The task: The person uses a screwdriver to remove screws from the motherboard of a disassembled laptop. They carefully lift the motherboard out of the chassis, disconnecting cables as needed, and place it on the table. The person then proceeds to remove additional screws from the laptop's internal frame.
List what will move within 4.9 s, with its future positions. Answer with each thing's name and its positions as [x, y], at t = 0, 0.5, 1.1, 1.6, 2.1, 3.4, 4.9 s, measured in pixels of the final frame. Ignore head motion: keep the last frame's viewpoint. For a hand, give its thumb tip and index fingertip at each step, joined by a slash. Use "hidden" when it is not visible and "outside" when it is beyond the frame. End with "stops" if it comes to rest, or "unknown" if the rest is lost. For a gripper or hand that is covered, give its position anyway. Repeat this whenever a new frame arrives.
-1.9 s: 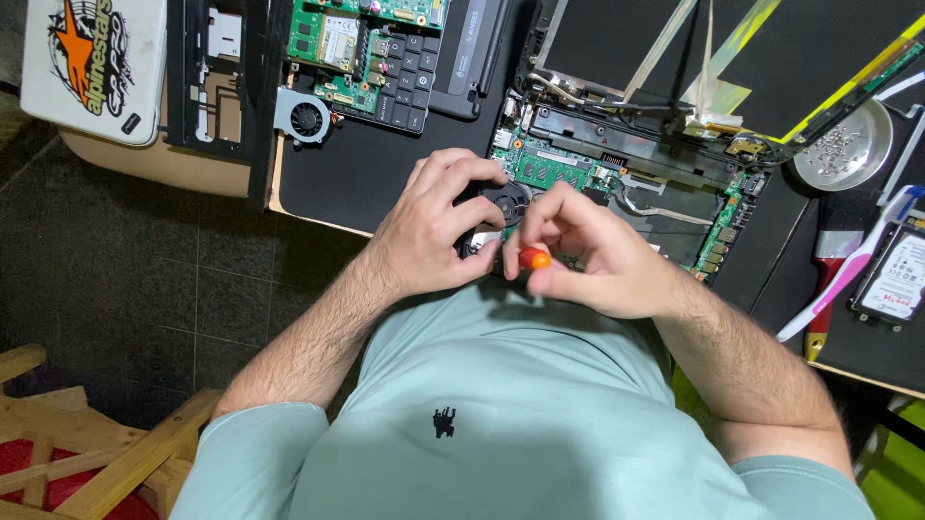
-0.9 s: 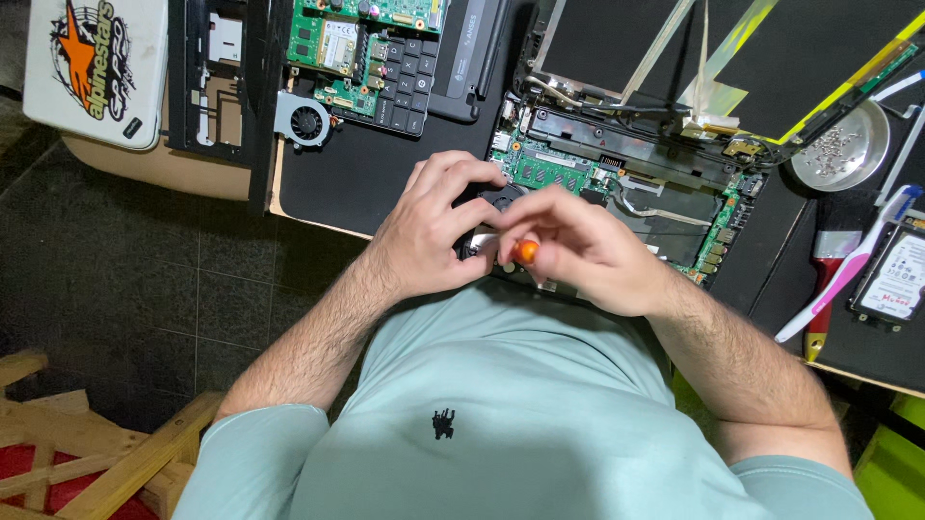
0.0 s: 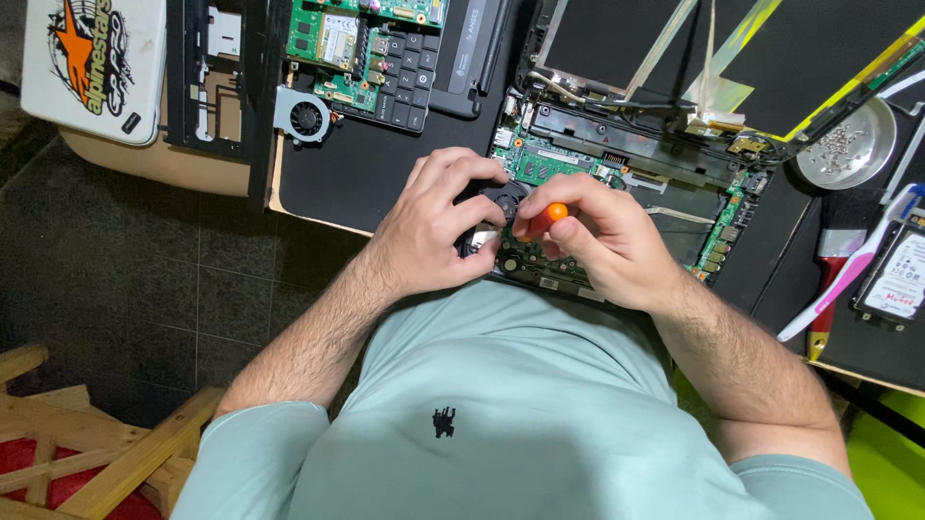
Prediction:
orange-red screwdriver: [543, 220] [532, 228] [583, 223] outside outside [616, 272] [617, 286]
right hand: [554, 221]/[520, 213] [538, 226]/[509, 227] [592, 235]/[559, 215] [897, 172]/[905, 174] outside [591, 268]/[606, 260] [638, 281]/[590, 275]

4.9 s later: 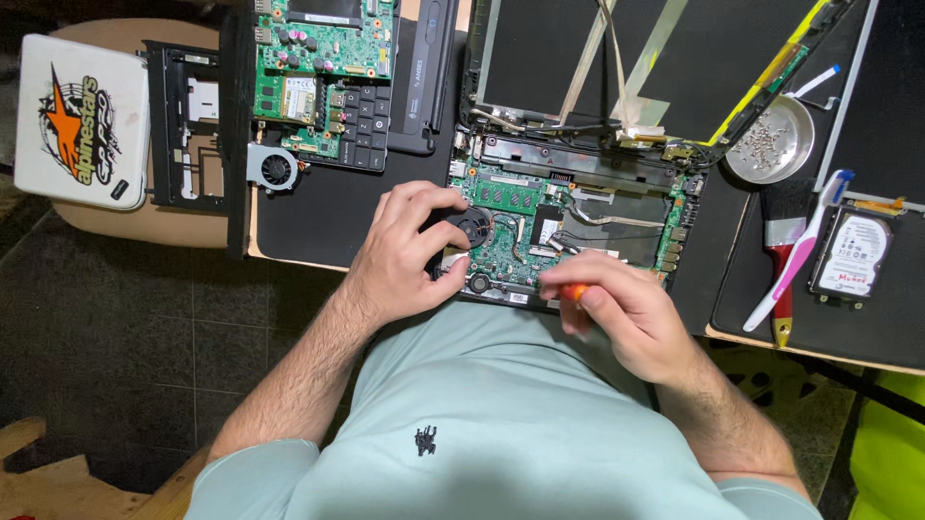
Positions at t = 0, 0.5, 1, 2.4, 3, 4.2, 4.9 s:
orange-red screwdriver: [571, 292] [572, 298] [566, 288] [579, 270] [571, 277] [578, 268] [581, 267]
right hand: [588, 285]/[547, 284] [555, 313]/[549, 294] [578, 287]/[542, 277] [583, 278]/[568, 259] [590, 283]/[564, 263] [576, 275]/[568, 246] [578, 274]/[576, 245]

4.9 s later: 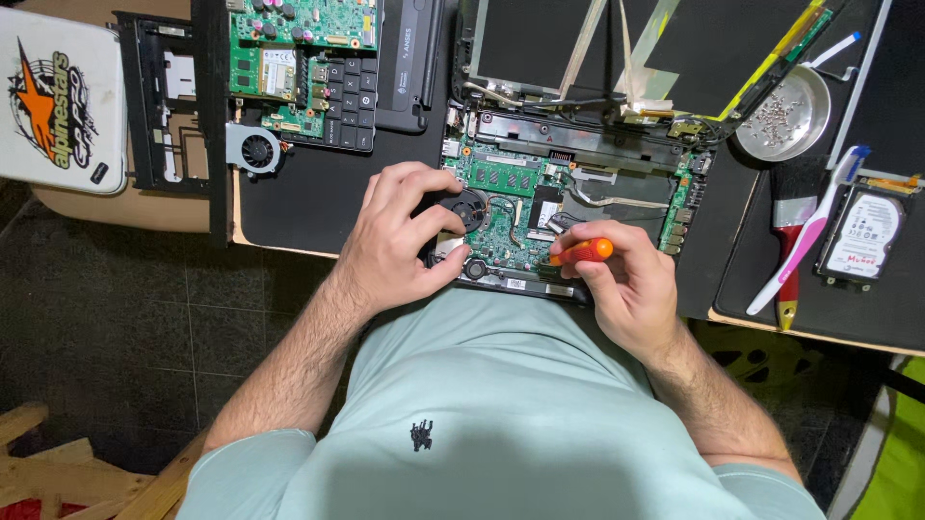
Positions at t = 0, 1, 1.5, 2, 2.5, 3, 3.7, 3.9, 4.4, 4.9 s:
orange-red screwdriver: [581, 253] [576, 257] [573, 268] [576, 259] [580, 260] [575, 259] [590, 273] [587, 275] [573, 278] [575, 272]
right hand: [578, 260]/[575, 230] [573, 264]/[571, 236] [569, 282]/[563, 259] [596, 268]/[570, 234] [601, 268]/[575, 237] [594, 267]/[569, 237] [578, 283]/[566, 258] [575, 282]/[564, 260] [553, 290]/[563, 240] [587, 279]/[561, 264]

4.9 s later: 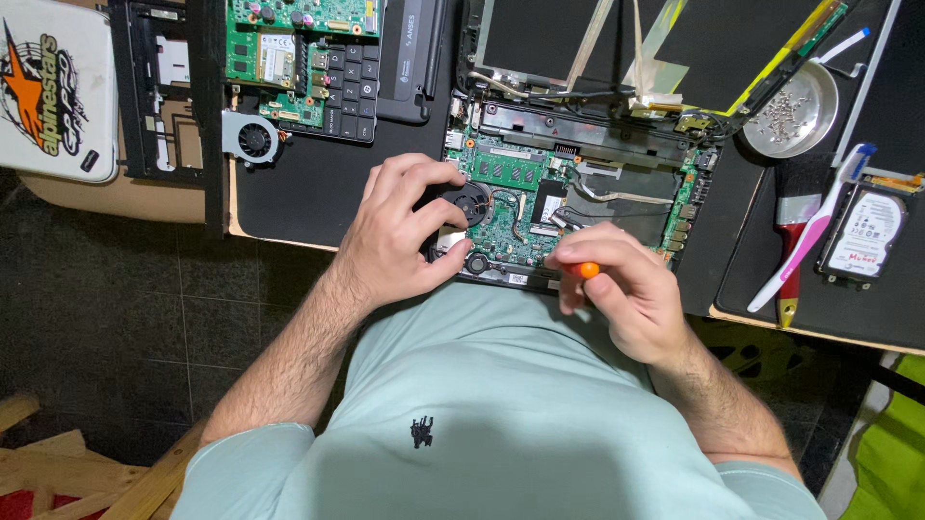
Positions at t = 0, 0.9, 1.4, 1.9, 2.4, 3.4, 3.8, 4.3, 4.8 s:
orange-red screwdriver: [580, 269] [587, 257] [591, 256] [625, 268] [621, 270] [628, 268] [626, 263] [625, 264] [832, 209]
left hand: [466, 236]/[458, 227] [466, 235]/[457, 228] [474, 238]/[464, 230] [545, 246]/[531, 262] [544, 245]/[543, 244] [538, 246]/[538, 238] [541, 225]/[531, 232] [486, 229]/[475, 235] [482, 228]/[474, 232]
right hand: [592, 276]/[566, 260] [591, 270]/[580, 239] [595, 267]/[583, 237] [639, 277]/[633, 249] [631, 278]/[625, 253] [645, 278]/[634, 251] [584, 248]/[597, 236] [595, 250]/[608, 255] [827, 196]/[844, 194]

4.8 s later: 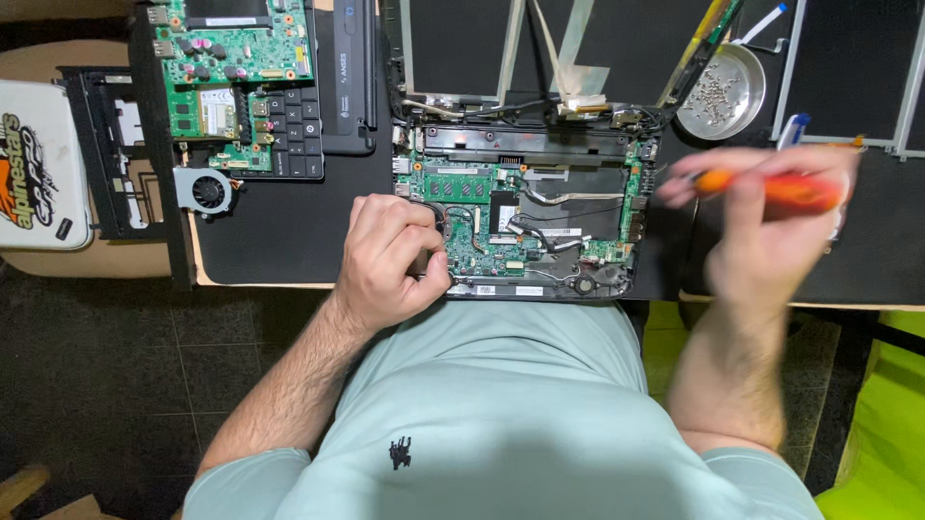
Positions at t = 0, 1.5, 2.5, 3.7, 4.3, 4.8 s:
orange-red screwdriver: [759, 186] [641, 213] [549, 178] [542, 191] [545, 204] [580, 244]
green RAM module: [457, 188] [457, 188] [457, 188] [455, 186] [455, 197] [472, 258]
left hand: [439, 246]/[432, 251] [411, 235]/[406, 225] [418, 184]/[389, 178] [430, 193]/[417, 190] [429, 205]/[420, 206] [448, 259]/[435, 251]
right hand: [750, 175]/[769, 169] [610, 219]/[619, 229] [515, 179]/[540, 166] [498, 199]/[531, 196] [491, 205]/[531, 209] [501, 253]/[555, 256]

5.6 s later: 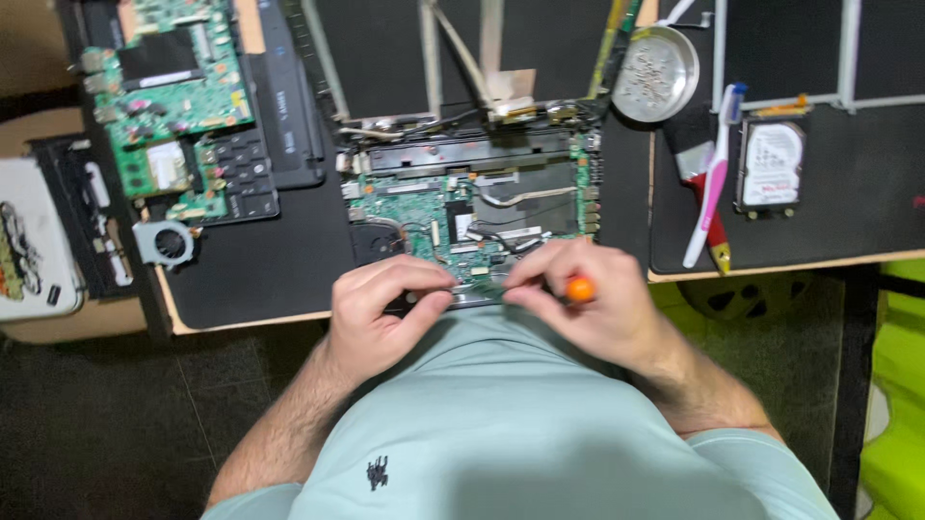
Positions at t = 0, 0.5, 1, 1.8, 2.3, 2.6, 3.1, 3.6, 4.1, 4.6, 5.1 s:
orange-red screwdriver: [578, 289] [865, 189] [838, 187] [640, 228] [606, 248] [523, 246] [518, 247] [529, 272] [523, 251] [550, 210] [522, 214]
green RAM module: [484, 287] [771, 173] [757, 167] [746, 170] stops
left hand: [450, 288]/[454, 285] [408, 265]/[403, 274] [414, 268]/[411, 277] [425, 271]/[415, 283] [441, 261]/[442, 225] [446, 259]/[433, 239] [444, 262]/[441, 230] [440, 259]/[432, 248] [453, 251]/[441, 245] [458, 258]/[454, 230] [459, 259]/[452, 232]
right hand: [506, 287]/[555, 302] [780, 176]/[845, 186] [775, 168]/[816, 176] [595, 225]/[628, 234] [563, 240]/[598, 255] [500, 235]/[521, 246] [493, 239]/[516, 246] [491, 255]/[522, 271] [491, 240]/[518, 254] [510, 211]/[529, 216] [484, 215]/[522, 202]

